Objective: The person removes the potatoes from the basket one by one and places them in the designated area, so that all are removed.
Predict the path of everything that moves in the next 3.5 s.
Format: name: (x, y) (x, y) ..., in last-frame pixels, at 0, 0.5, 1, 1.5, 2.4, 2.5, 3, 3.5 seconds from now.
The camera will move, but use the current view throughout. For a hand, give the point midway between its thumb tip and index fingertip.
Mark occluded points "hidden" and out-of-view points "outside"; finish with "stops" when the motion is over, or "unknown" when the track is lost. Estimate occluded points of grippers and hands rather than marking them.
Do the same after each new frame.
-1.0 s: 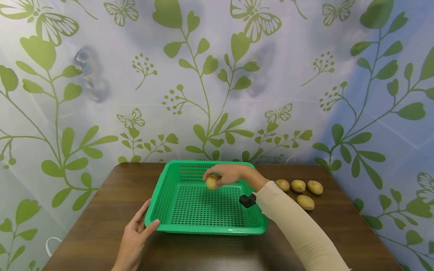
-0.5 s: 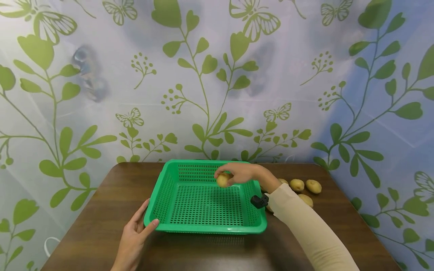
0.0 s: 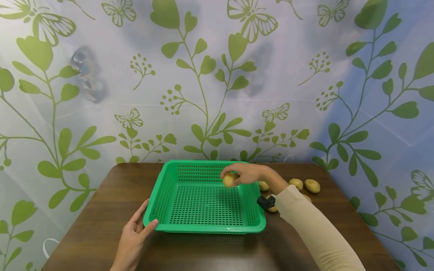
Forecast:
yellow potato: (229, 181) (239, 179) (250, 178) (261, 179) (292, 185) (294, 185) (304, 188) (317, 196)
right hand: (229, 182) (239, 181) (250, 180) (261, 178) (292, 185) (293, 185) (303, 187) (318, 195)

